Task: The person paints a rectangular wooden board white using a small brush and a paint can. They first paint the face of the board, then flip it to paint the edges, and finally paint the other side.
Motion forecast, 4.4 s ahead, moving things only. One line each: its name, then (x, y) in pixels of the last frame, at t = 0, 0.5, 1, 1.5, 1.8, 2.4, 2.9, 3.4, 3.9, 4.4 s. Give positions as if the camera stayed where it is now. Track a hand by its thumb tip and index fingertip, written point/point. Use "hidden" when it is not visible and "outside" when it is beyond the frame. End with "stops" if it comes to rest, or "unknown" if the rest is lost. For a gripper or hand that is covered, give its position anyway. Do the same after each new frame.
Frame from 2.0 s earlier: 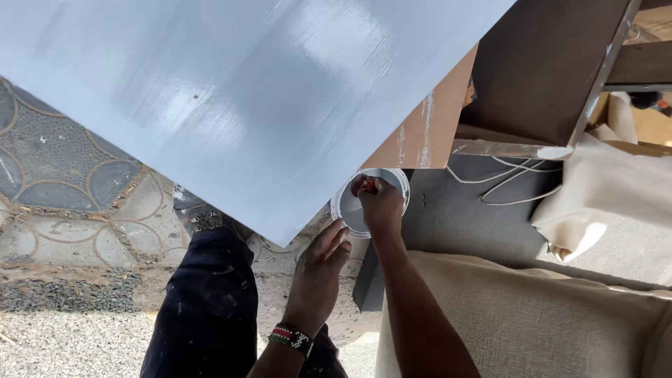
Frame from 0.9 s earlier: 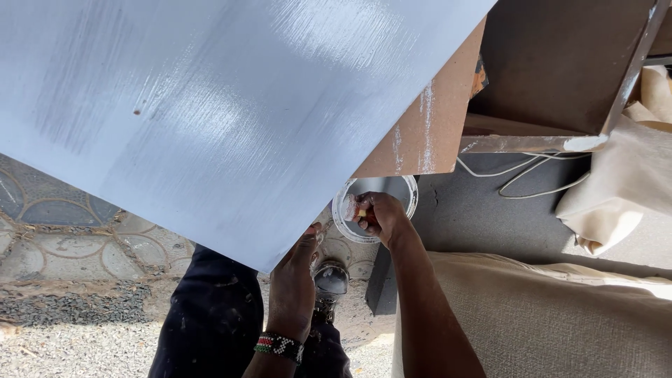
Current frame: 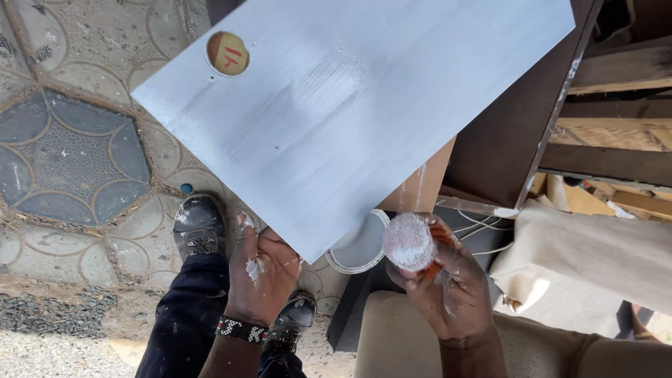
orange sponge paint dauber: (412, 247) (441, 158) (489, 113) (351, 216) (348, 188) (208, 275) (152, 310) (362, 245) (348, 222) (347, 238)
left hand: (251, 227)/(245, 226) (237, 234)/(303, 227) (225, 232)/(296, 226) (203, 234)/(284, 216) (206, 225)/(282, 213) (217, 219)/(270, 223) (202, 235)/(216, 214) (313, 264)/(327, 249) (318, 249)/(329, 239) (303, 256)/(319, 243)
right hand: (433, 246)/(418, 222) (436, 154)/(435, 152) (480, 112)/(473, 116) (356, 222)/(339, 205) (332, 177)/(332, 187) (201, 282)/(204, 248) (158, 324)/(139, 308) (359, 246)/(361, 250) (342, 228)/(346, 235) (354, 242)/(351, 237)

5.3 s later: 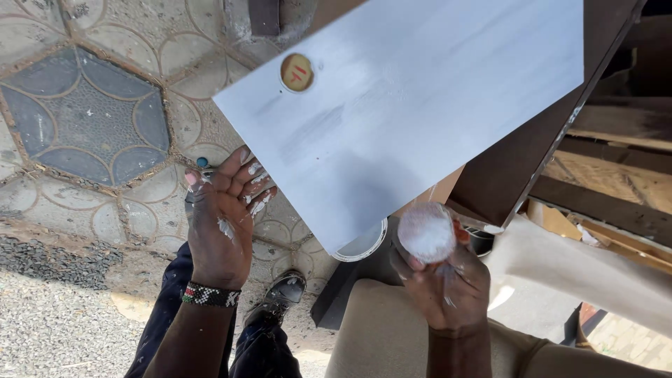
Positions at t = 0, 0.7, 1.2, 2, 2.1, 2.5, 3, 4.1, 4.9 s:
white painted board with two round holes: (404, 94) (420, 61) (426, 61) (418, 55) (417, 63) (409, 45) (406, 22) (313, 154) (313, 154)
orange sponge paint dauber: (427, 235) (360, 144) (360, 135) (454, 18) (470, 21) (426, 37) outside (360, 234) (344, 236)
left hand: (192, 181)/(245, 149) (254, 72)/(259, 65) (253, 76)/(277, 38) (220, 103)/(265, 35) (216, 108)/(258, 41) (210, 73)/outside outside/(244, 50) (344, 257)/(343, 246) (352, 226)/(340, 230)
right hand: (450, 251)/(452, 230) (347, 133)/(343, 125) (352, 138)/(343, 125) (459, 33)/(437, 24) (468, 21)/(458, 24) (434, 41)/(414, 33) (425, 7)/outside (354, 234)/(354, 239) (342, 219)/(336, 223)

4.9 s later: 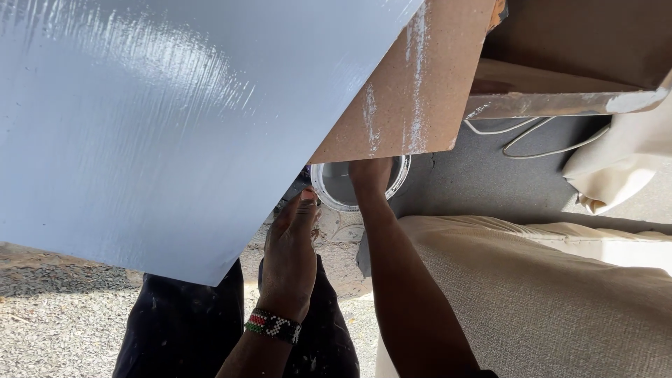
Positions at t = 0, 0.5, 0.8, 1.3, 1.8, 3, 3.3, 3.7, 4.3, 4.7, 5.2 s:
white painted board with two round holes: (147, 73) (147, 73) (147, 73) (147, 73) (147, 73) outside outside outside outside outside outside
orange sponge paint dauber: (344, 180) (336, 183) (343, 180) (507, 273) hidden hidden hidden hidden hidden (236, 113) (249, 60)
left hand: (308, 181)/(312, 184) (302, 180)/(306, 180) (304, 200)/(300, 181) (389, 337)/(396, 362) unknown
right hand: (351, 150)/(344, 157) (347, 177)/(349, 177) (352, 166)/(355, 172) (542, 248)/(494, 233) unknown

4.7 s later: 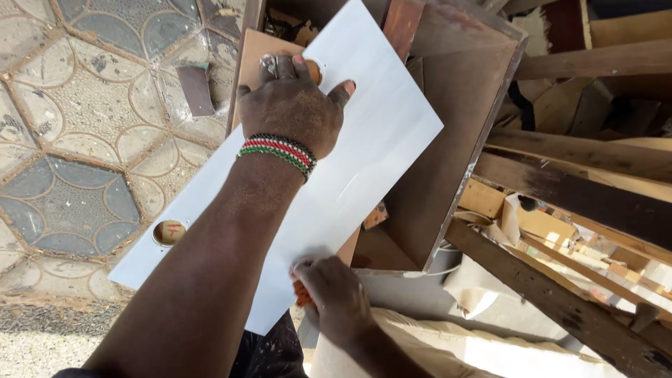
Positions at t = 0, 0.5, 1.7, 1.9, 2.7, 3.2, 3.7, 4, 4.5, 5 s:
white painted board with two round holes: (307, 181) (304, 182) (300, 178) (299, 174) (306, 170) (231, 200) stops
orange sponge paint dauber: (301, 286) (302, 271) (325, 171) (428, 31) (223, 279) (313, 312) (308, 255) (307, 253) (301, 273) (314, 298)
left hand: (350, 82)/(296, 53) (344, 81)/(295, 61) (329, 66)/(302, 77) (299, 85)/(323, 59) (299, 85)/(317, 56) outside (283, 311)/(280, 295) (285, 309)/(281, 294) (282, 290)/(280, 274) (304, 339)/(308, 333)
right hand: (302, 286)/(298, 275) (319, 278)/(308, 284) (335, 161)/(330, 173) (430, 22)/(430, 39) (237, 266)/(237, 262) (310, 312)/(303, 322) (306, 258)/(310, 253) (305, 255)/(306, 256) (306, 269)/(305, 269) (318, 292)/(316, 289)

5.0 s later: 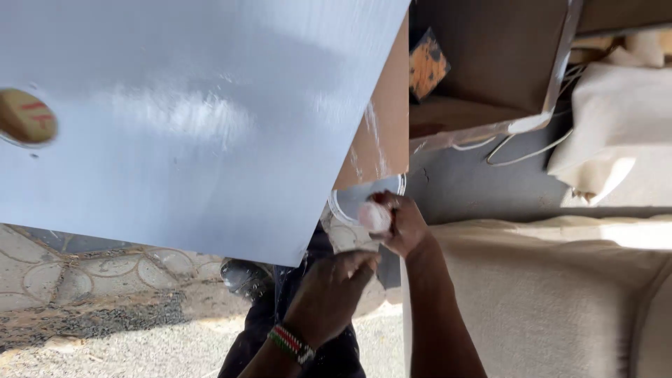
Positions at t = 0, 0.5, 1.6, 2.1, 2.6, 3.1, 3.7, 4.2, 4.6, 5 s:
white painted board with two round holes: (194, 84) (194, 84) (258, 1) outside outside outside outside outside outside outside
orange sponge paint dauber: (376, 217) outside outside outside hidden outside hidden outside (454, 60) (447, 126)
left hand: (375, 268)/(379, 260) outside outside outside outside outside outside outside unknown
right hand: (379, 208)/(374, 205) outside outside outside unknown

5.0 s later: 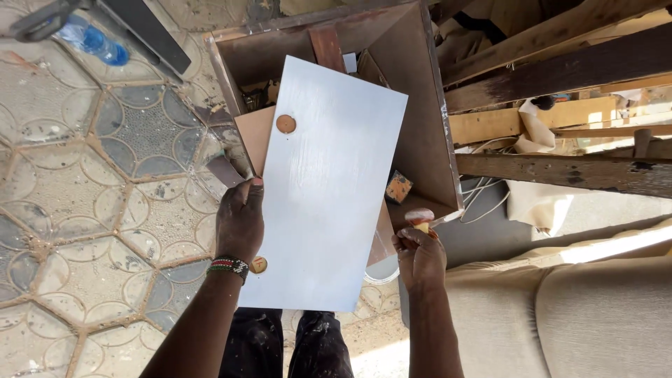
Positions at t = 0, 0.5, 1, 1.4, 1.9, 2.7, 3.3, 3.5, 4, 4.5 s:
white painted board with two round holes: (326, 181) (327, 182) (326, 200) (293, 252) (104, 298) outside outside outside outside outside
orange sponge paint dauber: (420, 224) (412, 214) (415, 217) (398, 243) (209, 253) outside outside outside outside outside
left hand: (257, 175)/(257, 182) (270, 174)/(262, 183) (263, 187)/(263, 185) (206, 240)/(234, 242) (16, 346)/(73, 315) outside outside outside outside outside
right hand: (405, 230)/(413, 229) (408, 209)/(404, 217) (412, 214)/(405, 218) (398, 244)/(385, 232) (198, 262)/(199, 248) outside outside outside outside outside

